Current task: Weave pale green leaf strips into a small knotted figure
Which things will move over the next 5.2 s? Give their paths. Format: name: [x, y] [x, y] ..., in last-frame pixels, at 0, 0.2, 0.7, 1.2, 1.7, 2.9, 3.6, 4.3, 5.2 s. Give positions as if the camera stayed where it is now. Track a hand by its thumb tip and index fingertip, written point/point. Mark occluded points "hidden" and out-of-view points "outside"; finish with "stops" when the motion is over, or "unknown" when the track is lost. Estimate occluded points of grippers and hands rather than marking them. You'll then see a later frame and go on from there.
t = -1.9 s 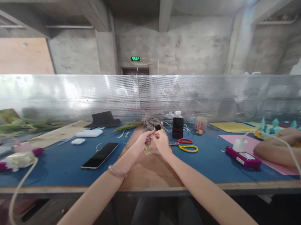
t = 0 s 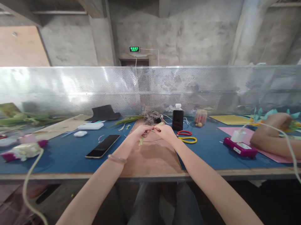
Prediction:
right hand: [154, 130]/[155, 129] [154, 130]/[155, 129] [153, 131]/[154, 130] [155, 130]/[155, 129] [155, 130]/[156, 129] [153, 123]/[151, 125] [147, 130]/[147, 130] [148, 131]/[149, 130] [154, 133]/[154, 130]

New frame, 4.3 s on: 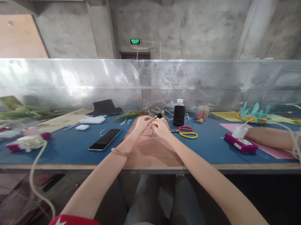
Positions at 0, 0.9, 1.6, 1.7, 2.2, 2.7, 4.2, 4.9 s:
right hand: [150, 125]/[150, 125] [155, 128]/[155, 125] [154, 128]/[154, 126] [154, 128]/[154, 126] [157, 117]/[157, 116] [158, 117]/[157, 118] stops

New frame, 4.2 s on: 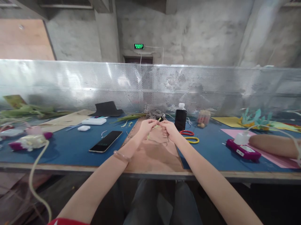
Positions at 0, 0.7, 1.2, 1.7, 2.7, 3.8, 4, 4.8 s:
left hand: [157, 121]/[157, 122] [157, 121]/[158, 123] [157, 122]/[158, 124] [157, 122]/[159, 124] [159, 122]/[159, 123] [160, 127]/[160, 128] [160, 126]/[159, 128] [155, 120]/[156, 120]

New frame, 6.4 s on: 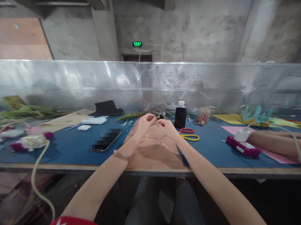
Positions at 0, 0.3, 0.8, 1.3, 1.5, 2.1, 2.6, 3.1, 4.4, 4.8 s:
pale green woven leaf figure: [155, 122] [156, 124] [157, 122] [155, 122] [155, 122] [155, 123] [154, 122] [155, 123] [152, 128] [152, 129]
red and yellow handled scissors: [188, 134] [188, 134] [183, 132] [184, 134] [185, 135] [186, 133] [183, 136] [183, 136] [176, 134] [173, 135]
left hand: [155, 117]/[155, 117] [156, 118]/[157, 118] [153, 115]/[155, 115] [152, 114]/[154, 114] [152, 113]/[154, 114] [154, 115]/[156, 115] [155, 115]/[156, 115] [156, 117]/[157, 118] [160, 117]/[161, 120] [163, 119]/[163, 123]
right hand: [154, 123]/[155, 125] [156, 124]/[156, 125] [172, 131]/[173, 129] unknown

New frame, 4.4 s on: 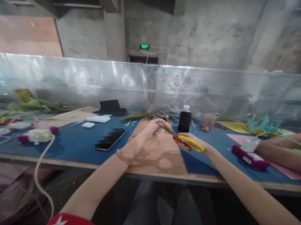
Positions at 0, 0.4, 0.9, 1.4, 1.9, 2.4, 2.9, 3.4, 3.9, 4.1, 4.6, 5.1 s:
pale green woven leaf figure: [156, 131] [157, 133] [157, 133] [158, 134] [158, 135] [157, 134] [156, 132] [161, 126] [163, 123] [162, 123] [160, 126] [159, 125]
red and yellow handled scissors: [183, 140] [180, 140] [179, 141] [180, 141] [180, 142] [180, 141] [182, 141] [188, 140] [195, 143] stops
thin loose strip: hidden hidden hidden hidden hidden hidden hidden hidden [157, 143] [157, 143] [153, 141] [158, 131]
left hand: [165, 121]/[166, 123] [168, 122]/[169, 127] [170, 123]/[170, 127] [169, 124]/[169, 127] [169, 125]/[169, 129] [168, 126]/[169, 129] [165, 124]/[165, 126] [164, 121]/[164, 121] [162, 120]/[162, 120] [162, 122]/[162, 121] [156, 120]/[155, 119] [158, 121]/[157, 120]
right hand: [178, 138]/[178, 141] [174, 137]/[175, 141] [173, 138]/[174, 142] [173, 139]/[174, 142] [173, 140]/[174, 143] [173, 140]/[174, 143] [174, 138]/[175, 141] [186, 136]/[187, 136] [165, 120]/[167, 125] [163, 123]/[164, 127] [154, 135]/[154, 135] [161, 120]/[161, 122]

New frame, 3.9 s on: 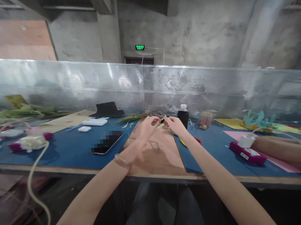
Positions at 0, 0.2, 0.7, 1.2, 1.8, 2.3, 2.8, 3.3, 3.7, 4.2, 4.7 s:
thin loose strip: [155, 143] [155, 143] [152, 142] [155, 132] [156, 136] stops
left hand: [160, 121]/[159, 121] [160, 123]/[159, 122] [154, 121]/[153, 120] [155, 121]/[155, 120] [156, 119]/[156, 118] [156, 119]/[157, 119] [158, 122]/[158, 123] [160, 125]/[158, 125] [161, 125]/[160, 127] [160, 123]/[161, 122] [159, 120]/[159, 120]
right hand: [163, 120]/[165, 125] [160, 123]/[162, 127] [152, 136]/[152, 136] [158, 121]/[158, 122] [156, 121]/[155, 121] [157, 121]/[156, 122] [159, 122]/[158, 123] [159, 126]/[159, 129] [159, 124]/[157, 126] [161, 119]/[160, 120] [161, 118]/[160, 121]

